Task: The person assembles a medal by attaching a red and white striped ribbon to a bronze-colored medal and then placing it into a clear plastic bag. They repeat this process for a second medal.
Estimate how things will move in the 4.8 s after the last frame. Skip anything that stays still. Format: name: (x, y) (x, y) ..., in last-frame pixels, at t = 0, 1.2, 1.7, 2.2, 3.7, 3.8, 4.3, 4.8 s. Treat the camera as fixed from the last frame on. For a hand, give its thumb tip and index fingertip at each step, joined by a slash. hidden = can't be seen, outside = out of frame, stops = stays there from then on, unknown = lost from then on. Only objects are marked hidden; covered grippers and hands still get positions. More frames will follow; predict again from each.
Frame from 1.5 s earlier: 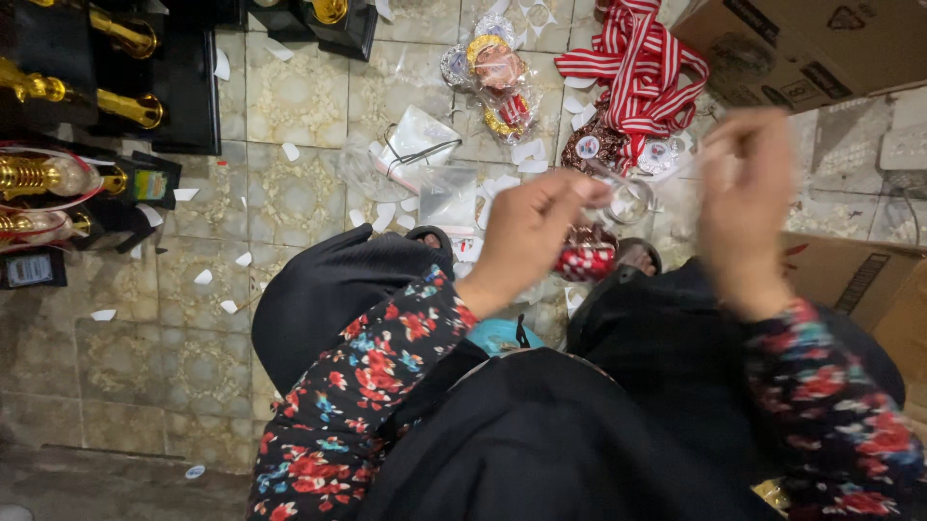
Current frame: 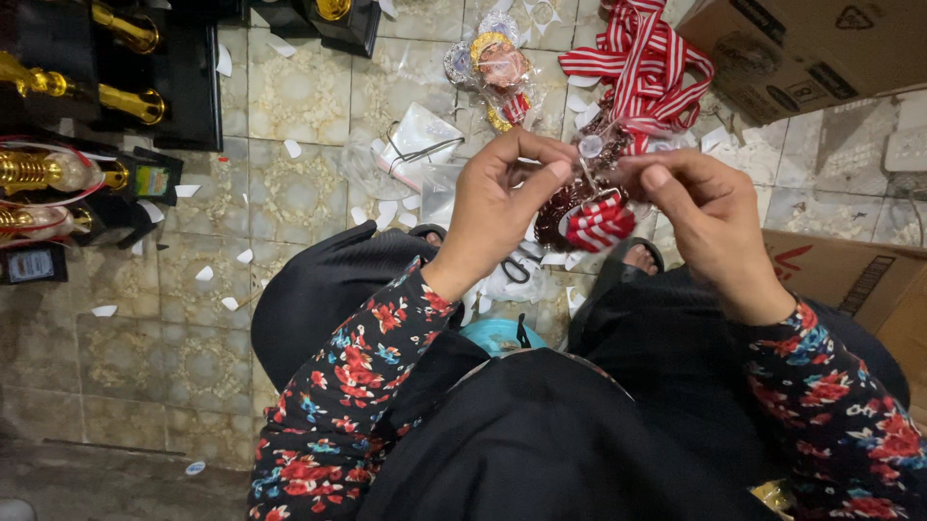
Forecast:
bronze medal in clear plastic bag: (587, 214) (603, 233) (606, 221) (601, 214) (562, 167) (553, 126) (491, 64) (502, 63)
left hand: (569, 167)/(564, 167) (554, 193)/(579, 181) (553, 220)/(558, 231) (554, 208)/(542, 169) (452, 196)/(445, 142) (446, 199)/(441, 146) (443, 196)/(434, 133) (460, 209)/(453, 147)
right hand: (647, 173)/(628, 164) (671, 192)/(665, 186) (675, 197)/(662, 199) (649, 206)/(652, 156) (561, 161)/(563, 154) (561, 112)/(567, 112) (495, 61)/(498, 53) (528, 157)/(523, 146)

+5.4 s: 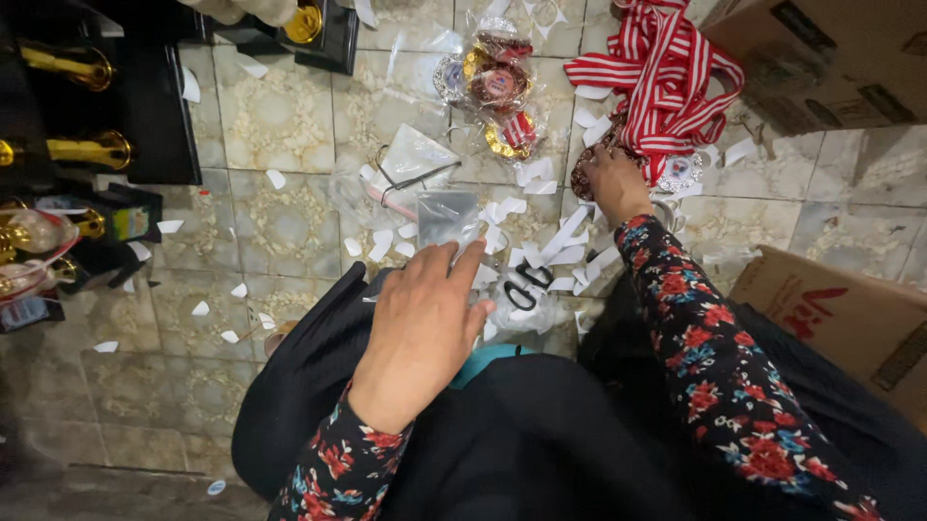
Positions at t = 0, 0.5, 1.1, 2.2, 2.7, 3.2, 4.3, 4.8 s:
bronze medal with red and white striped ribbon: hidden hidden hidden (631, 156) (778, 44) (746, 303) (511, 305) (457, 275)
left hand: (486, 306)/(478, 242) (491, 304)/(488, 241) (502, 300)/(495, 240) (498, 303)/(494, 241) (508, 284)/(477, 212) (645, 438)/(616, 292) (401, 237)/(360, 202) (144, 236)/(99, 206)
right hand: (610, 178)/(584, 165) (561, 200)/(562, 199) (606, 171)/(599, 150) (609, 178)/(616, 165) outside (799, 340)/(904, 300) (673, 401)/(654, 387) (819, 317)/(815, 328)

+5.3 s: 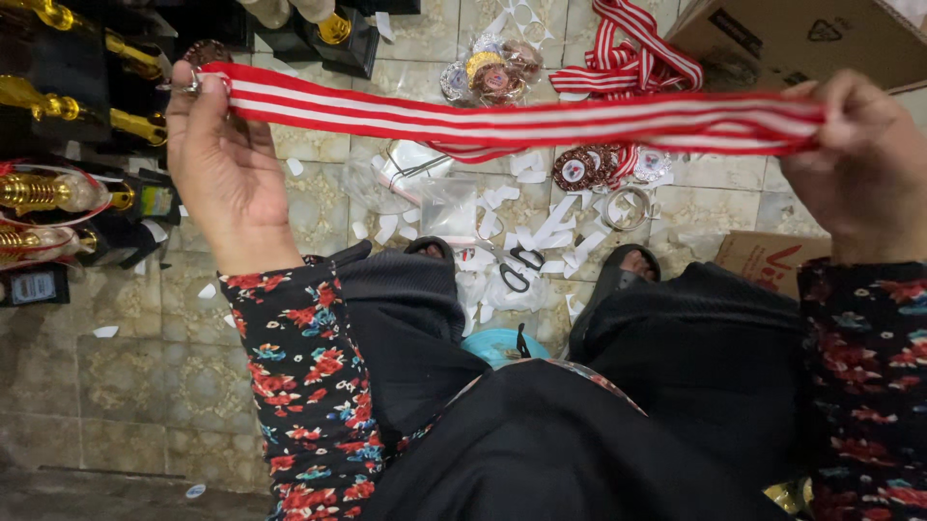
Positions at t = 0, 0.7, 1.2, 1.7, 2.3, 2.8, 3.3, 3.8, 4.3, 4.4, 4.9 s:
bronze medal with red and white striped ribbon: (478, 123) (501, 95) (524, 96) (497, 109) (495, 100) (517, 94) (501, 105) (505, 115) (497, 207) (513, 198) (559, 159)
left hand: (216, 82)/(184, 68) (245, 83)/(212, 66) (238, 85)/(207, 71) (243, 86)/(212, 72) (230, 87)/(201, 77) (240, 88)/(212, 76) (228, 90)/(200, 79) (228, 90)/(197, 81) (457, 122)/(428, 90) (511, 144)/(491, 119) (574, 157)/(546, 123)
right hand: (822, 133)/(825, 125) (813, 86)/(835, 66) (917, 97)/(907, 76) (791, 113)/(808, 82) (831, 76)/(832, 59) (896, 91)/(878, 77) (834, 122)/(852, 124) (827, 138)/(827, 115) (655, 188)/(633, 186) (613, 196)/(588, 191) (573, 159)/(588, 137)

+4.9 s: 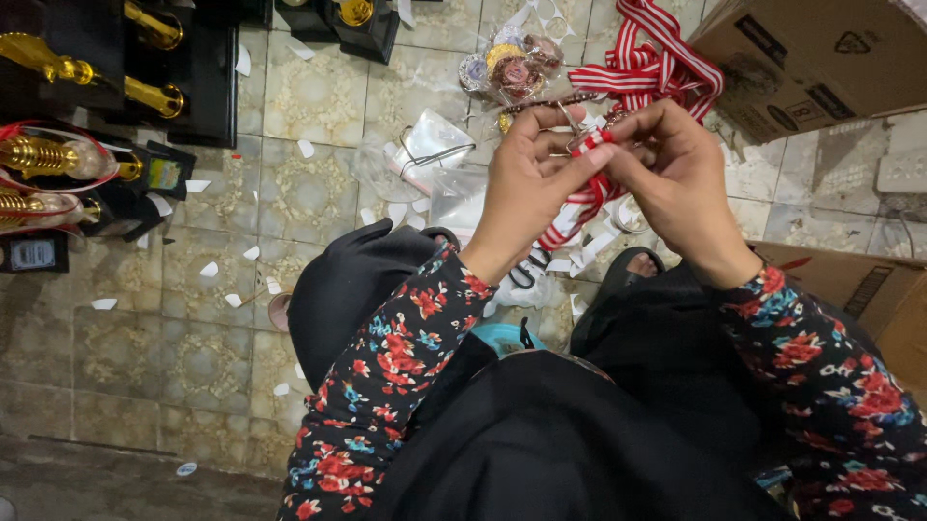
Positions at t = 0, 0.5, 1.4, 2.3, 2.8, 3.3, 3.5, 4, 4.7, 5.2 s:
bronze medal with red and white striped ribbon: (587, 152) (586, 162) (549, 111) (490, 94) (491, 88) (492, 86) (493, 81) (511, 83) (535, 81) (499, 93)
left hand: (604, 149)/(575, 114) (585, 133)/(564, 97) (533, 82)/(503, 52) (421, 48)/(387, 29) (423, 44)/(389, 28) (424, 41)/(393, 31) (421, 44)/(390, 28) (420, 40)/(386, 28) (417, 44)/(384, 29) (429, 48)/(403, 27)
right hand: (601, 152)/(617, 131) (558, 216)/(563, 146) (540, 193)/(547, 162) (583, 170)/(584, 130) (601, 137)/(594, 131) (601, 129)/(602, 121) (608, 136)/(611, 111) (674, 123)/(683, 83) (713, 97)/(708, 91) (623, 197)/(612, 192)

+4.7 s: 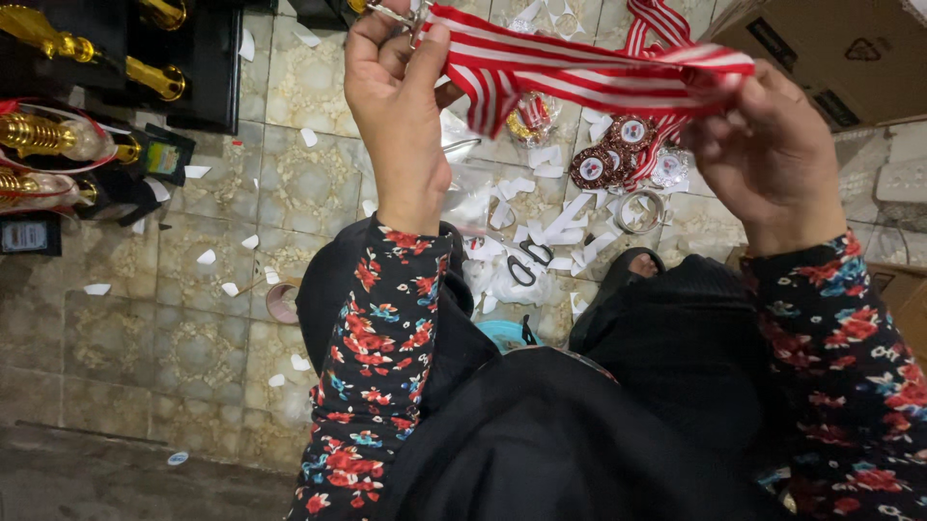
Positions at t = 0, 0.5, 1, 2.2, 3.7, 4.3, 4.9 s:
bronze medal with red and white striped ribbon: (558, 72) (519, 84) (537, 93) (546, 102) (497, 86) (514, 98) (524, 175)
left hand: (439, 30)/(405, 14) (450, 34)/(423, 12) (504, 49)/(481, 16) (524, 55)/(500, 21) (387, 36)/(353, 21) (396, 33)/(368, 23) (506, 103)/(496, 66)
right hand: (738, 96)/(733, 90) (638, 194)/(627, 189) (581, 214)/(580, 214) (532, 237)/(527, 229) (652, 147)/(661, 157) (685, 182)/(658, 150) (595, 325)/(577, 311)

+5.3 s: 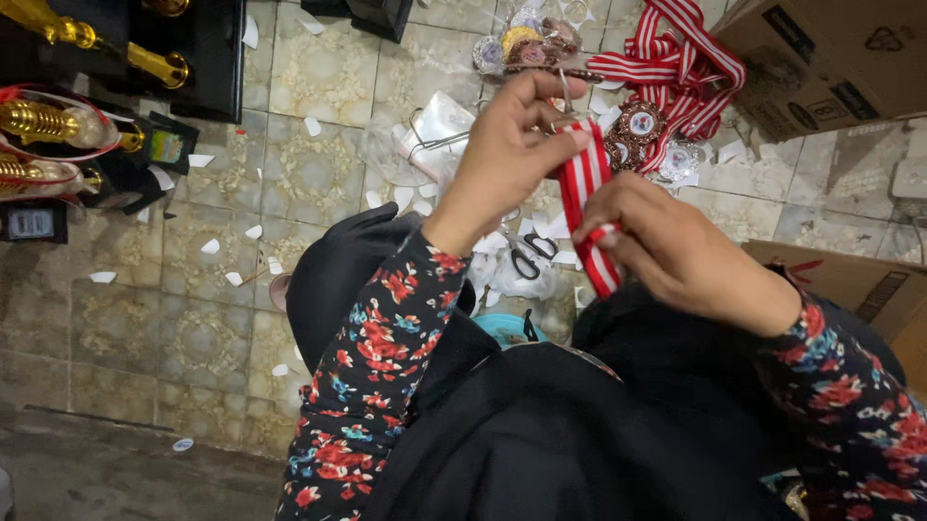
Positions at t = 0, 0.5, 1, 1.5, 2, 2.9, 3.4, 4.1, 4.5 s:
bronze medal with red and white striped ribbon: (582, 166) (587, 171) (606, 182) (586, 142) (580, 132) (588, 108) (572, 92) (599, 99) (601, 113)
left hand: (586, 139)/(581, 93) (591, 142)/(584, 100) (606, 151)/(610, 114) (583, 114)/(565, 78) (577, 107)/(558, 62) (571, 90)/(555, 50) (557, 69)/(533, 26) (596, 78)/(586, 27) (599, 83)/(588, 34)
right hand: (602, 233)/(580, 237) (608, 187)/(615, 170) (612, 171)/(645, 138) (599, 191)/(626, 153) (619, 166)/(620, 163) (590, 203)/(606, 181) (614, 175)/(605, 173) (599, 197)/(597, 187) (604, 214)/(625, 201)

